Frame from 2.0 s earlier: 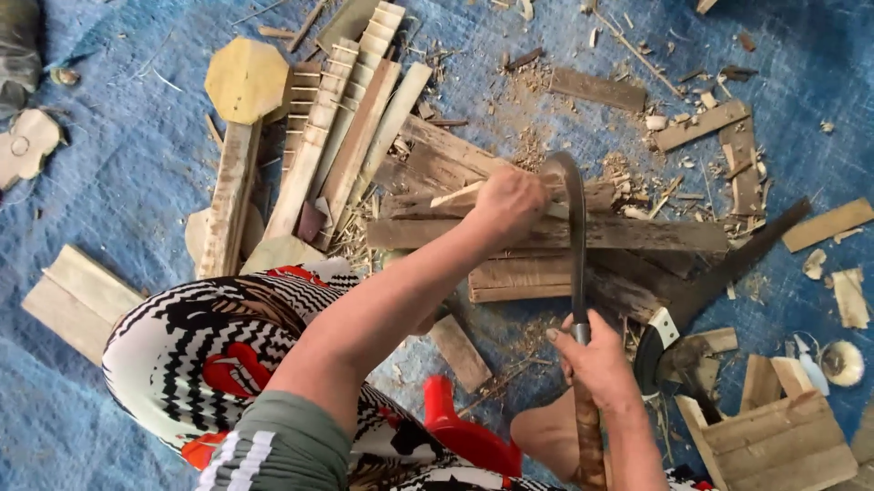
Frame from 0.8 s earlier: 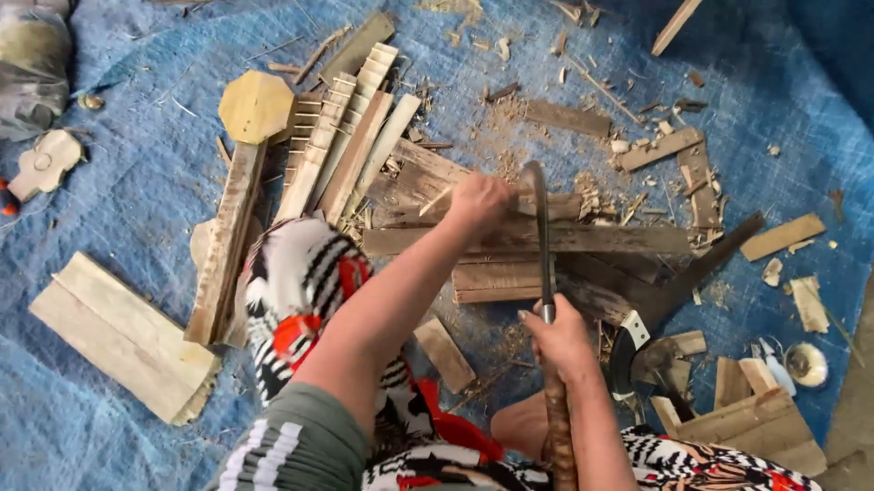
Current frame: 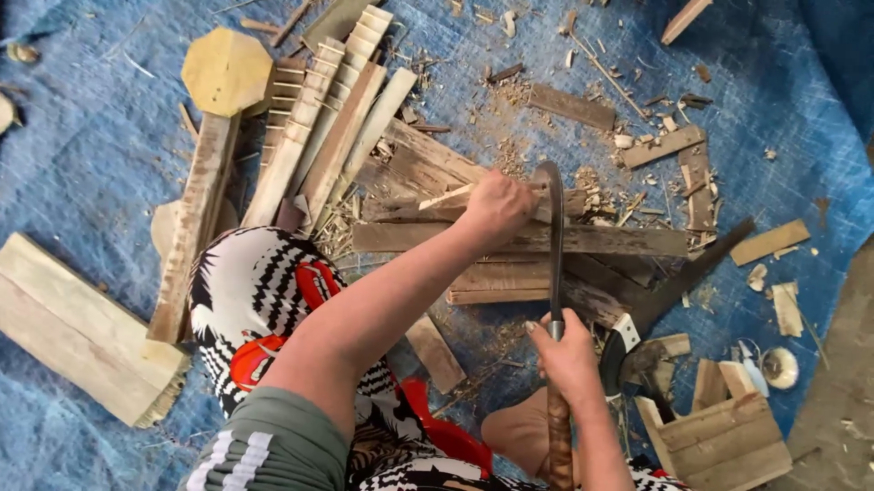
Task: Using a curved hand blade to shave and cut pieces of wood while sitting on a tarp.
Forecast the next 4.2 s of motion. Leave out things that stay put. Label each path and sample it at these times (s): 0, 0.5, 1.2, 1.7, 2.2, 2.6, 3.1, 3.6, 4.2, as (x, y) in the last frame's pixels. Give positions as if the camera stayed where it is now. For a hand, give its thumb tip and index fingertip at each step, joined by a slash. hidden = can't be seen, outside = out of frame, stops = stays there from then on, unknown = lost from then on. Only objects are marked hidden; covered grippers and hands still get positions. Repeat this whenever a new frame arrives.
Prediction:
curved billhook blade with wooden handle: (556, 303) (602, 299) (575, 302) (561, 307) (557, 310) (556, 311) (563, 310) stops
left hand: (511, 204)/(503, 210) (523, 208)/(510, 215) (518, 209)/(514, 212) (519, 205)/(515, 201) (521, 214)/(508, 215) (519, 210)/(509, 211) (519, 204)/(509, 202) (520, 223)/(521, 212) (523, 214)/(507, 209)
right hand: (532, 328)/(542, 334) (564, 337)/(581, 320) (547, 338)/(562, 329) (537, 336)/(549, 334) (533, 338)/(546, 334) (532, 337)/(541, 337) (538, 329)/(560, 319) (539, 327)/(548, 325) (540, 333)/(550, 327)

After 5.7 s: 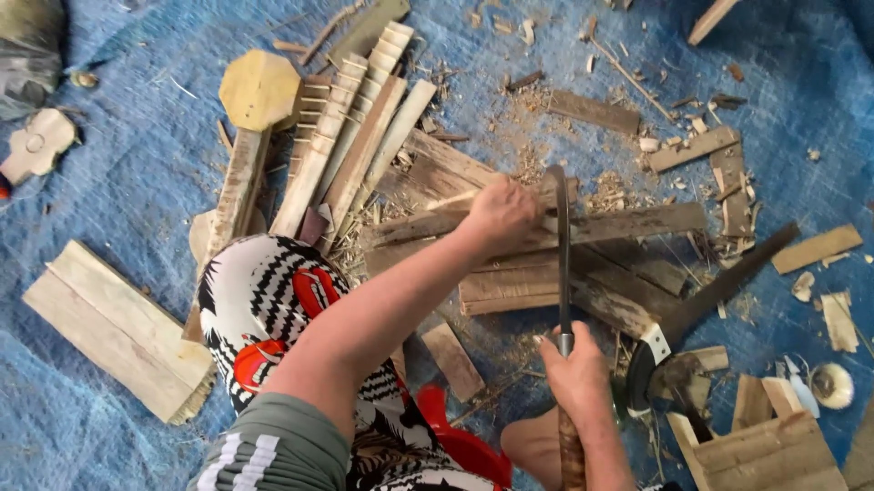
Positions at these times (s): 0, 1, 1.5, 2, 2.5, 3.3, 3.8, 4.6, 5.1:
curved billhook blade with wooden handle: (565, 316) (590, 308) (565, 305) (569, 312) (588, 310) (565, 307) (621, 317) (564, 309) (569, 306)
left hand: (532, 219)/(509, 213) (529, 206)/(527, 203) (530, 202)/(525, 189) (551, 236)/(511, 202) (520, 203)/(512, 208) (510, 209)/(516, 214) (525, 201)/(517, 210) (520, 215)/(519, 213) (528, 193)/(511, 200)
right hand: (547, 346)/(553, 341) (557, 338)/(574, 332) (545, 335)/(548, 329) (539, 338)/(552, 336) (555, 342)/(573, 331) (542, 330)/(559, 324) (573, 354)/(597, 334) (540, 332)/(556, 328) (542, 334)/(552, 330)

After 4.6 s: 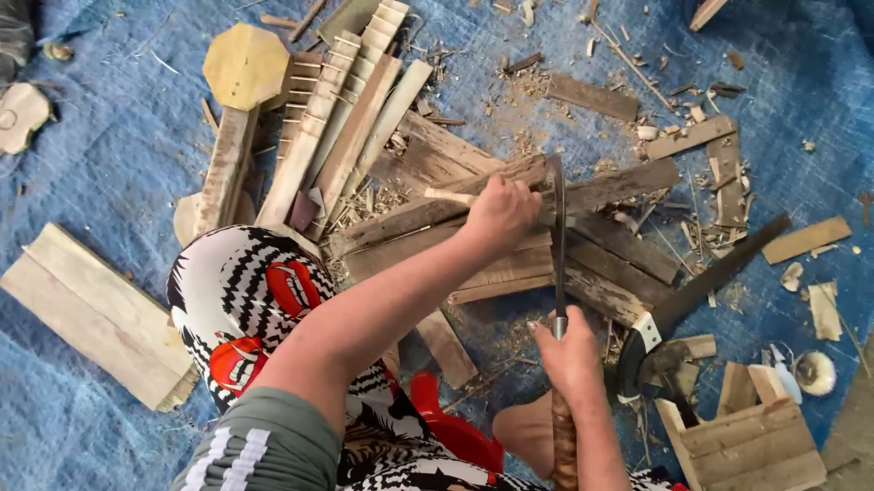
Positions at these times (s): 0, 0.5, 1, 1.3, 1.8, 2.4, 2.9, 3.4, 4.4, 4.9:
curved billhook blade with wooden handle: (560, 303) (565, 300) (562, 286) (567, 277) (560, 287) (562, 289) (559, 284) (554, 278) (568, 315) (633, 329)
pale square wooden board: (471, 200) (476, 175) (460, 172) (466, 178) (467, 176) (465, 177) (467, 177) (469, 172) (515, 216) (612, 301)
left hand: (518, 207)/(517, 205) (527, 185)/(509, 191) (509, 180)/(512, 184) (513, 181)/(514, 184) (523, 177)/(529, 184) (517, 182)/(518, 187) (523, 179)/(521, 183) (525, 174)/(519, 174) (522, 200)/(519, 204) (570, 316)/(586, 296)
right hand: (535, 325)/(551, 322) (537, 327)/(548, 323) (535, 308)/(546, 309) (535, 303)/(556, 293) (536, 305)/(553, 304) (531, 311)/(542, 302) (534, 299)/(544, 305) (538, 284)/(556, 279) (545, 333)/(550, 307) (613, 333)/(621, 310)

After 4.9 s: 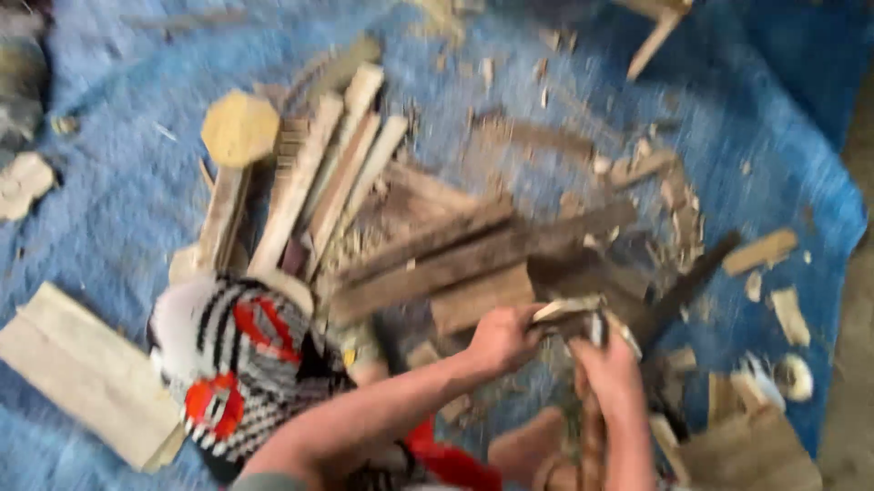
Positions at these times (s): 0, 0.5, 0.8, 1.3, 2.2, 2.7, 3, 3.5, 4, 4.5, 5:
curved billhook blade with wooden handle: (597, 338) (606, 363) (589, 367) stops
pale square wooden board: (574, 314) (521, 257) (526, 275) (525, 278) (628, 299) (622, 301) (627, 304) (633, 306) (609, 290) (536, 310) (474, 232)
long dark wooden plank: (485, 259) (485, 259) (485, 259) (485, 259) (485, 248) (483, 240) (501, 272) (502, 276) (510, 255) stops
short weathered wooden beam: (421, 243) (421, 243) (421, 243) (421, 243) (417, 234) (423, 239) (457, 239) (463, 219) (469, 209) stops
thick brown wooden block: (482, 299) (482, 299) (482, 299) (482, 299) (482, 299) (482, 299) (482, 299) (489, 300) (461, 274) stops
left hand: (537, 334)/(550, 313) (471, 229)/(467, 233) (482, 245)/(474, 247) (473, 241)/(475, 236) (443, 283)/(451, 224) (443, 270)/(463, 222) (474, 285)/(503, 247) (477, 329)/(518, 280) (513, 270)/(499, 201) (518, 307)/(511, 284) (459, 229)/(453, 217)
right hand: (580, 345)/(585, 323) (586, 380)/(599, 389) (650, 328)/(642, 302) (614, 312)/(616, 325) (639, 352)/(642, 347) (627, 350)/(628, 344) (630, 351)/(631, 343) (632, 349)/(637, 342) (614, 344)/(618, 335) (562, 355)/(581, 335) (584, 378)/(599, 360)

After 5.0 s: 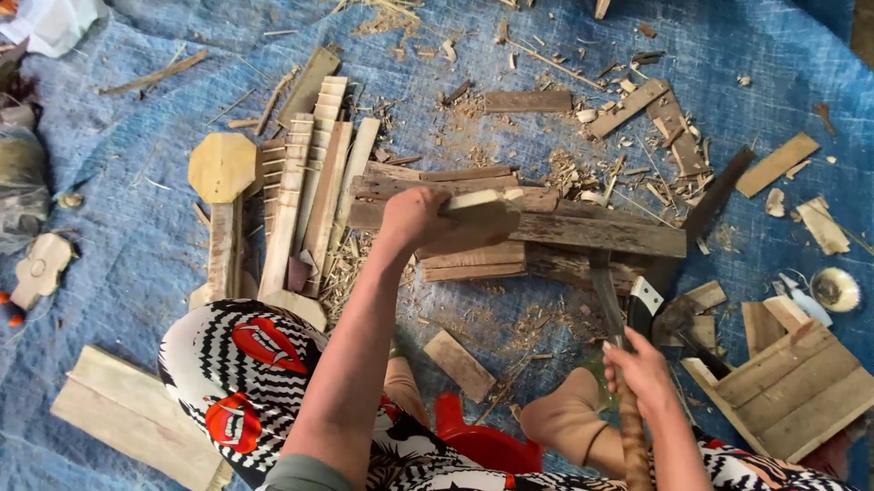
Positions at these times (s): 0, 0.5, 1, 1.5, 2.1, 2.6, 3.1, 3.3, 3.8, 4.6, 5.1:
curved billhook blade with wooden handle: (617, 344) (599, 394) (560, 291) (516, 264) (525, 262) (518, 284) (536, 275) (523, 288) (537, 287) (524, 264) (525, 279)
pale square wooden board: (468, 221) (469, 189) (458, 196) (463, 203) (461, 205) (463, 202) (465, 210) (423, 215) (420, 211) (457, 206) (412, 212)
left hand: (452, 220)/(444, 209) (449, 174)/(446, 180) (441, 183)/(439, 193) (441, 193)/(440, 198) (445, 198)/(434, 200) (437, 199)/(439, 198) (451, 209)/(441, 219) (458, 211)/(443, 220) (451, 207)/(452, 209) (445, 210)/(442, 216) (450, 208)/(453, 211)
right hand: (609, 351)/(624, 329) (597, 422)/(588, 386) (543, 309)/(552, 309) (510, 280)/(520, 277) (505, 284)/(517, 282) (506, 299)/(520, 295) (513, 303)/(527, 291) (508, 306)/(519, 309) (523, 313)/(534, 313) (501, 295)/(515, 279) (505, 297)/(516, 295)

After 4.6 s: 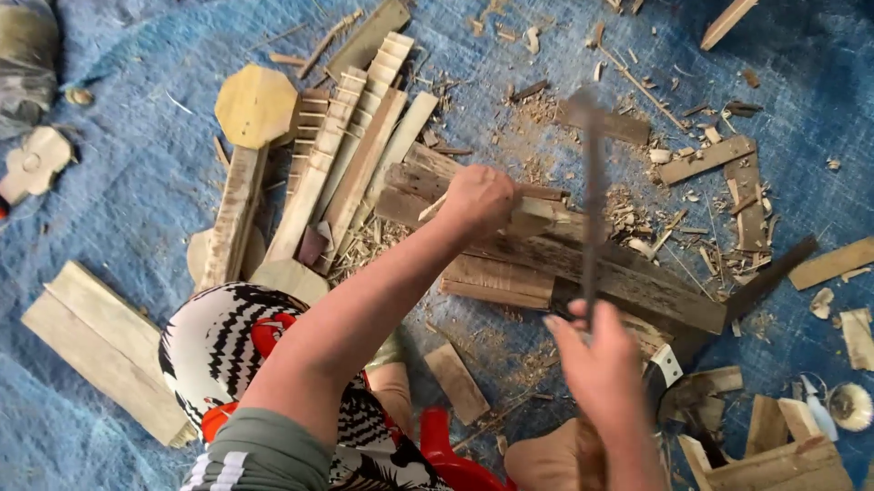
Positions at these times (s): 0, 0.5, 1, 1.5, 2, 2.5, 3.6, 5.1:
curved billhook blade with wooden handle: (589, 300) (577, 309) (566, 304) (561, 310) (595, 316) (566, 310) (619, 325) (559, 305)
pale square wooden board: (516, 207) (469, 202) (469, 198) (458, 206) (522, 219) (523, 214) (522, 216) (454, 208)
left hand: (502, 208)/(497, 213) (511, 209)/(513, 213) (518, 204)/(518, 209) (503, 213)/(506, 213) (497, 201)/(490, 213) (502, 215)/(504, 212) (502, 197)/(493, 207) (508, 217)/(510, 205)
right hand: (555, 324)/(571, 310) (549, 322)/(559, 321) (541, 321)/(554, 320) (536, 327)/(546, 325) (559, 334)/(576, 321) (541, 327)/(548, 328) (576, 350)/(590, 335) (545, 312)/(566, 311)

